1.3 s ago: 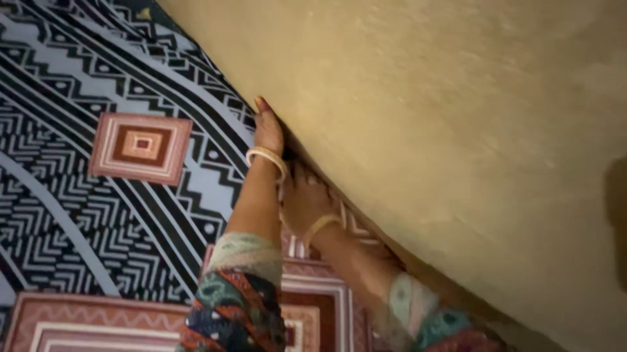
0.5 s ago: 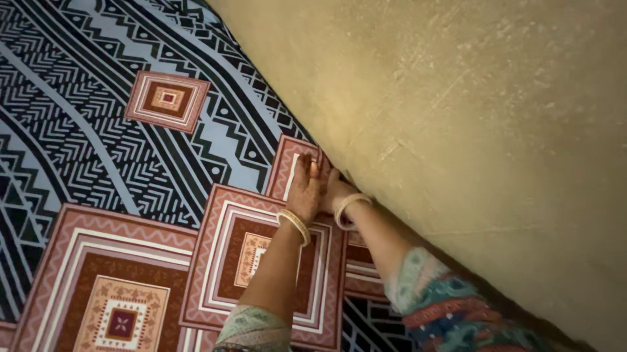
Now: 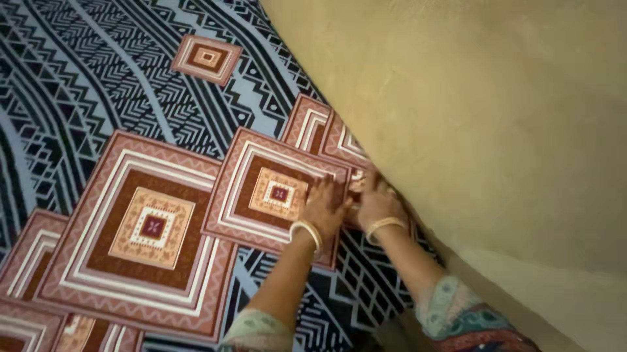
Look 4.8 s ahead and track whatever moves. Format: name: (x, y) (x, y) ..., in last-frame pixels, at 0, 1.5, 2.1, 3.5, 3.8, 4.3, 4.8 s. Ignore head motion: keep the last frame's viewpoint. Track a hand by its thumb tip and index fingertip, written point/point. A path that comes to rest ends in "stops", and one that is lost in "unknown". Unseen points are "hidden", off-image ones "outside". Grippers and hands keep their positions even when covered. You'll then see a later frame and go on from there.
blue-black patterned bedsheet with pink diamonds: (181, 186) (3, 173) stops
left hand: (352, 200)/(332, 172) outside/(299, 309) outside outside outside outside outside
right hand: (350, 204)/(377, 166) (333, 321)/(321, 282) outside outside outside outside outside

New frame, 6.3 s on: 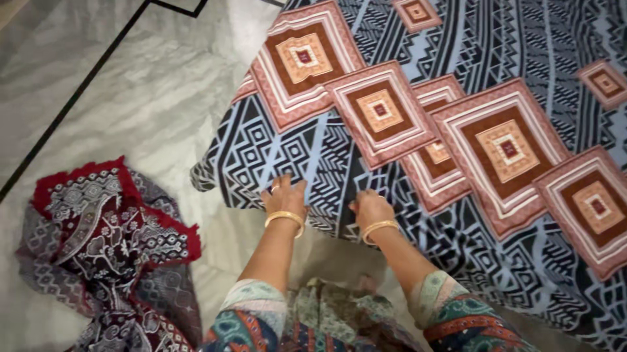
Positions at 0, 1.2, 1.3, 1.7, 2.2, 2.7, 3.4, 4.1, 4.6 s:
blue-black patterned bedsheet with pink diamonds: (451, 137) (427, 106) (424, 103) (404, 104) (376, 106) (370, 30) (532, 155) stops
left hand: (308, 208)/(304, 182) (238, 160)/(241, 160) (246, 164)/(242, 157) (257, 157)/(254, 154) (254, 165)/(251, 157) (253, 112)/(261, 103) outside outside outside
right hand: (351, 205)/(359, 202) (280, 158)/(293, 148) (280, 159)/(295, 145) (275, 167)/(280, 171) (241, 196)/(245, 194) (239, 113)/(259, 104) outside outside outside

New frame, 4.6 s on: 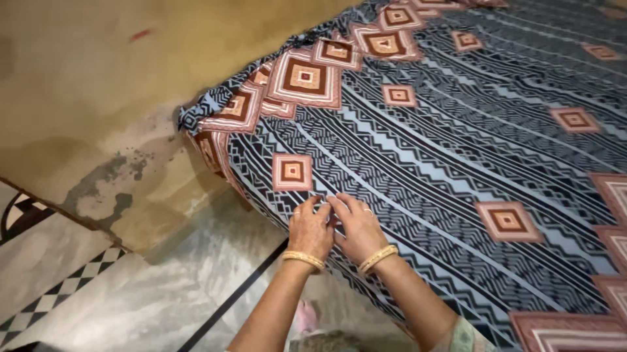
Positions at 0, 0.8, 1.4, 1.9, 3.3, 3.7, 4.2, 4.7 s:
blue-black patterned bedsheet with pink diamonds: (451, 147) (451, 147) (451, 147) (451, 147) (451, 147) (451, 147) (451, 147) (610, 337)
left hand: (333, 221)/(330, 205) (350, 224)/(346, 199) (459, 312)/(453, 274) outside outside outside outside outside
right hand: (332, 232)/(331, 198) (365, 245)/(378, 208) outside/(552, 332) outside outside outside outside outside

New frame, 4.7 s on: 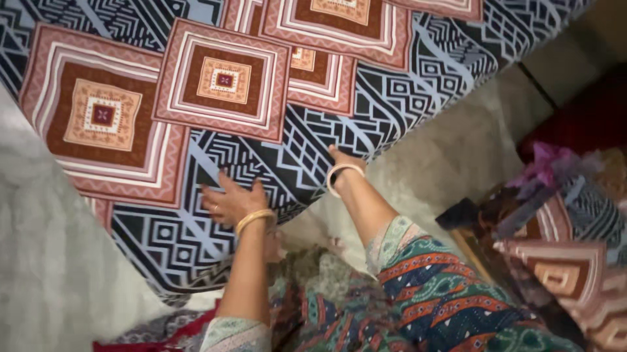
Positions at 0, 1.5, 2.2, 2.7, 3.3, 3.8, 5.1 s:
blue-black patterned bedsheet with pink diamonds: (230, 108) (258, 114) (259, 109) (260, 91) (295, 29) stops
left hand: (259, 181)/(220, 170) (242, 203)/(238, 202) (246, 206)/(246, 208) (253, 193)/(269, 205) (373, 98)/(372, 116) (462, 36)/(456, 46) outside
right hand: (329, 145)/(347, 155) (333, 140)/(329, 136) (337, 144)/(336, 143) (334, 150)/(334, 154) (407, 94)/(403, 92) (492, 45)/(484, 46) outside

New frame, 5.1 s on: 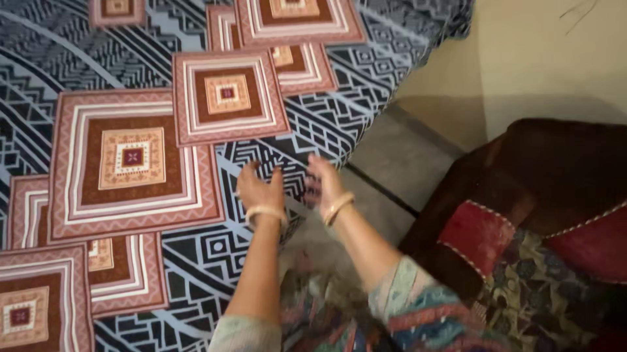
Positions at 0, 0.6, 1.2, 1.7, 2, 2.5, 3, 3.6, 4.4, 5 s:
blue-black patterned bedsheet with pink diamonds: (176, 147) (176, 147) (237, 145) (245, 128) (253, 128) (257, 126) (254, 125) (258, 128) (251, 131) (69, 188)
left hand: (276, 168)/(256, 162) (303, 172)/(276, 157) (275, 194)/(239, 232) (267, 194)/(279, 232) (272, 195)/(268, 207) (273, 200)/(272, 205) (274, 203)/(270, 202) (277, 197)/(271, 190) (273, 198)/(269, 192) (263, 203)/(224, 257)
right hand: (313, 159)/(311, 159) (325, 137)/(345, 127) (339, 121)/(354, 126) (337, 109)/(333, 129) (344, 112)/(336, 125) (349, 107)/(336, 121) (347, 109)/(338, 113) (353, 101)/(333, 110) (349, 108)/(331, 111) (325, 124)/(332, 94)

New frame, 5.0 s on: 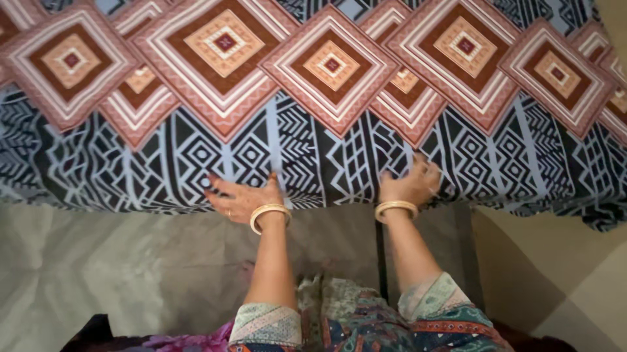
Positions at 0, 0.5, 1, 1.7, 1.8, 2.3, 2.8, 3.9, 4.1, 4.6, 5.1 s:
left hand: (275, 174)/(207, 178) (234, 187)/(210, 156) (71, 174)/(24, 149) outside outside outside outside outside outside outside outside
right hand: (387, 171)/(417, 155) (230, 178)/(227, 151) (73, 161)/(52, 129) (1, 142)/(15, 126) outside outside outside outside outside outside outside

